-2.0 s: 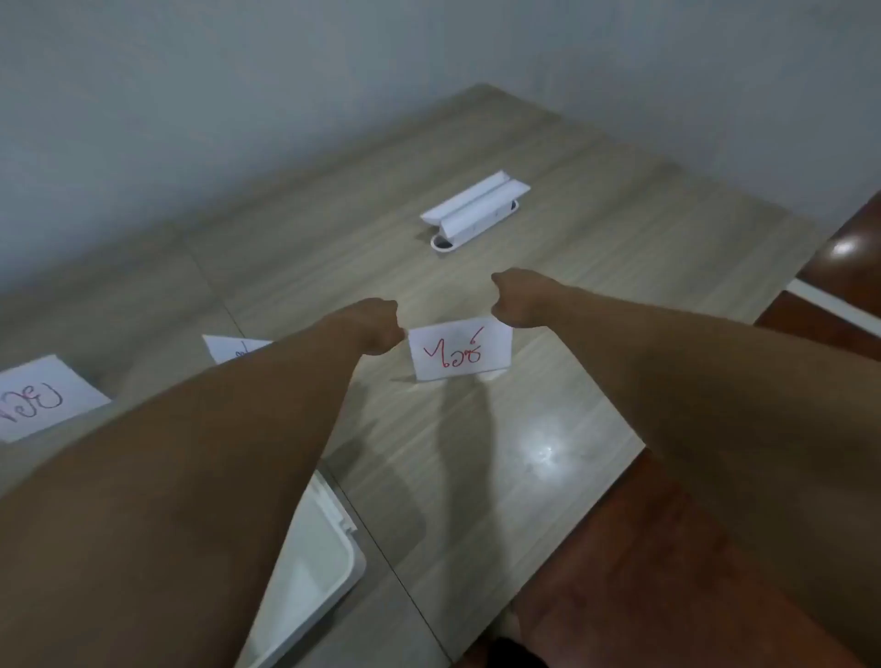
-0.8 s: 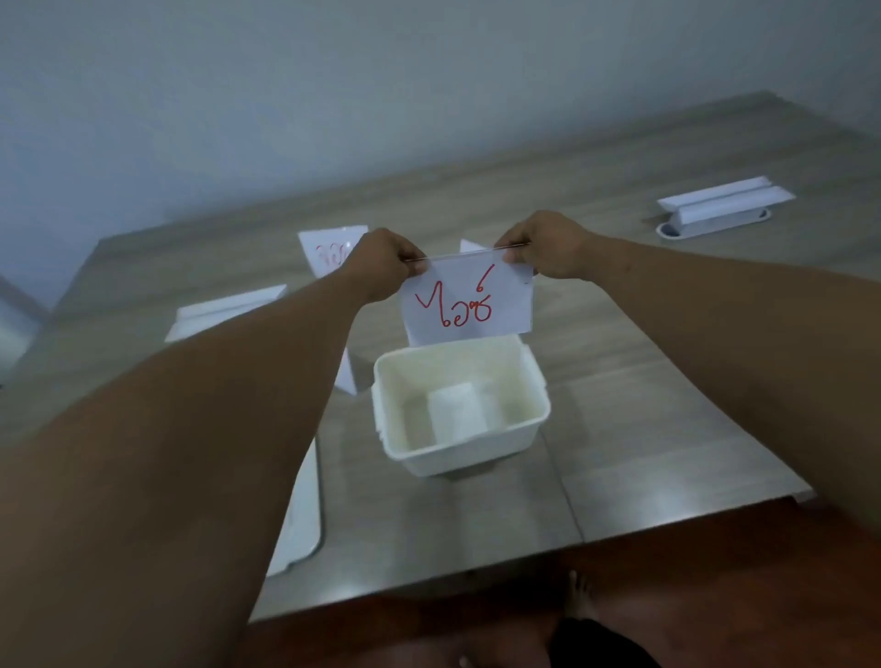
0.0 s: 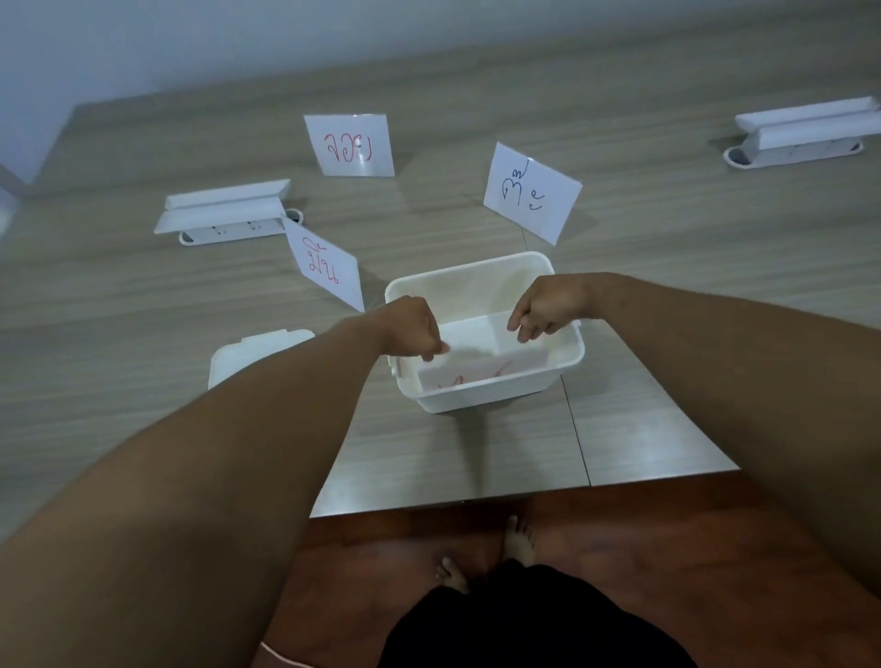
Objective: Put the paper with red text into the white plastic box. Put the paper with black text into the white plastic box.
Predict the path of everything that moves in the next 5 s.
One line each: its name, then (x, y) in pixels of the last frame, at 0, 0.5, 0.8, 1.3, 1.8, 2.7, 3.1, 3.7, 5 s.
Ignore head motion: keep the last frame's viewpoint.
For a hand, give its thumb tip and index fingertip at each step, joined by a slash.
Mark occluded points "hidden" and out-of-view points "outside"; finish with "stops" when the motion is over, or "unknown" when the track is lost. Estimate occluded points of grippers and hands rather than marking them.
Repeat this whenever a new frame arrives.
paper card with red text มิ้น: (325, 264) (325, 264) (325, 264) (318, 262) (344, 184) (487, 355) (485, 376) stops
paper card with black text: (531, 193) (531, 193) (531, 193) (531, 193) (531, 193) (531, 193) (531, 193) (531, 193) (501, 212)
left hand: (441, 347)/(433, 354) (309, 243)/(316, 235) (262, 231)/(280, 211) (281, 235)/(294, 228) (297, 163)/(297, 157) (445, 346)/(441, 339) (431, 345)/(439, 346) (493, 157)/(493, 168) (469, 168)/(461, 161)
right hand: (529, 322)/(514, 329) (440, 243)/(430, 238) (366, 233)/(365, 230) (357, 259)/(354, 253) (393, 131)/(390, 134) (537, 323)/(534, 316) (551, 328)/(553, 335) (618, 184)/(605, 186) (584, 158)/(572, 154)

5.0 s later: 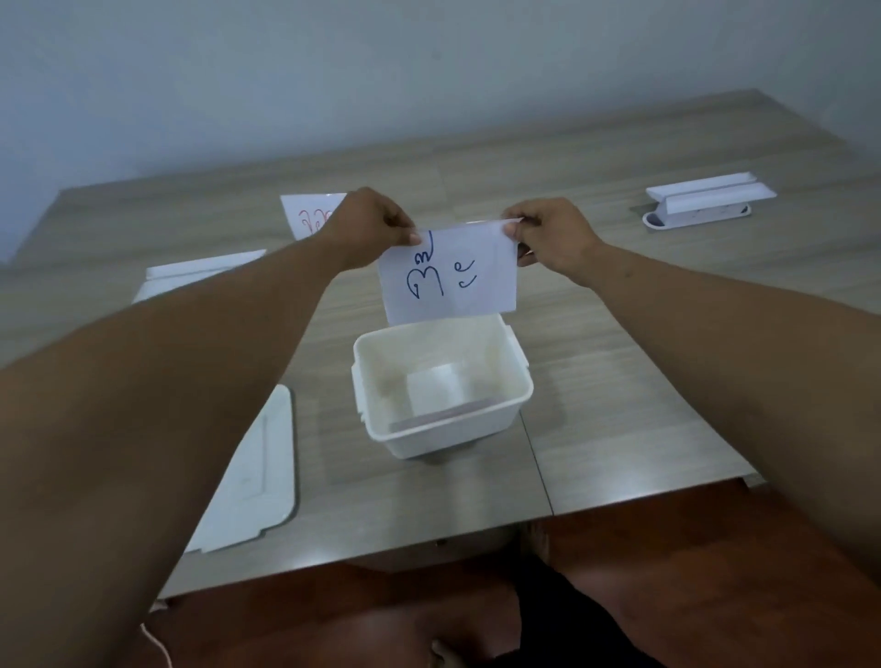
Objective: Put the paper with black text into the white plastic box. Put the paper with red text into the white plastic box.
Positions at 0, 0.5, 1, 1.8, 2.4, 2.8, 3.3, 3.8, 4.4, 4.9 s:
paper card with black text: (449, 273) (444, 396) (448, 416) (440, 417) (440, 417) (440, 417) (440, 417) (440, 417) (440, 417) hidden
paper card with red text จอย: (311, 215) (311, 215) (311, 215) (311, 215) (311, 215) (319, 214) (316, 204) (361, 200) (423, 344) (441, 408)
left hand: (418, 239)/(412, 233) (403, 387)/(403, 385) (386, 417)/(404, 428) (218, 163)/(211, 149) (280, 185)/(272, 171) (285, 213)/(287, 193) (288, 191)/(284, 190) (317, 187)/(314, 187) (385, 320)/(384, 323) (406, 410)/(398, 410)
right hand: (511, 229)/(503, 226) (493, 359)/(488, 358) (505, 402)/(490, 405) (361, 179)/(367, 154) (360, 190)/(366, 171) (344, 203)/(348, 186) (353, 186)/(349, 183) (395, 149)/(393, 156) (466, 300)/(464, 301) (490, 383)/(485, 380)

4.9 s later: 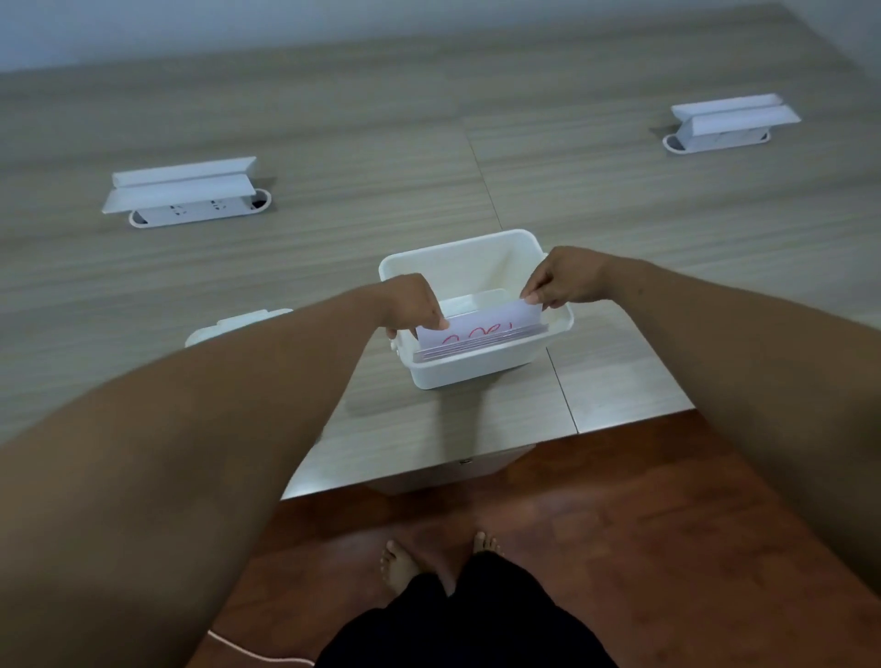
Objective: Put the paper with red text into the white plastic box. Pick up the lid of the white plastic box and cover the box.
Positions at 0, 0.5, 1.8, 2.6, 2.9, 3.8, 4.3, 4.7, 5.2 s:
white plastic box lid: (234, 325) (234, 325) (243, 381) (446, 146) (556, 174) (495, 285) (487, 293) (480, 295) (479, 292)
left hand: (445, 329)/(433, 331) (407, 280)/(405, 292) (188, 402)/(191, 397) (398, 237)/(396, 198) (488, 192)/(468, 214) (403, 304)/(384, 313) (400, 310)/(398, 313) (398, 311)/(387, 308) (397, 310)/(386, 315)
right hand: (532, 301)/(524, 299) (510, 268)/(507, 274) (313, 366)/(313, 368) (524, 167)/(517, 155) (633, 151)/(619, 171) (564, 269)/(572, 275) (555, 280)/(562, 289) (551, 288)/(555, 293) (550, 285)/(552, 289)

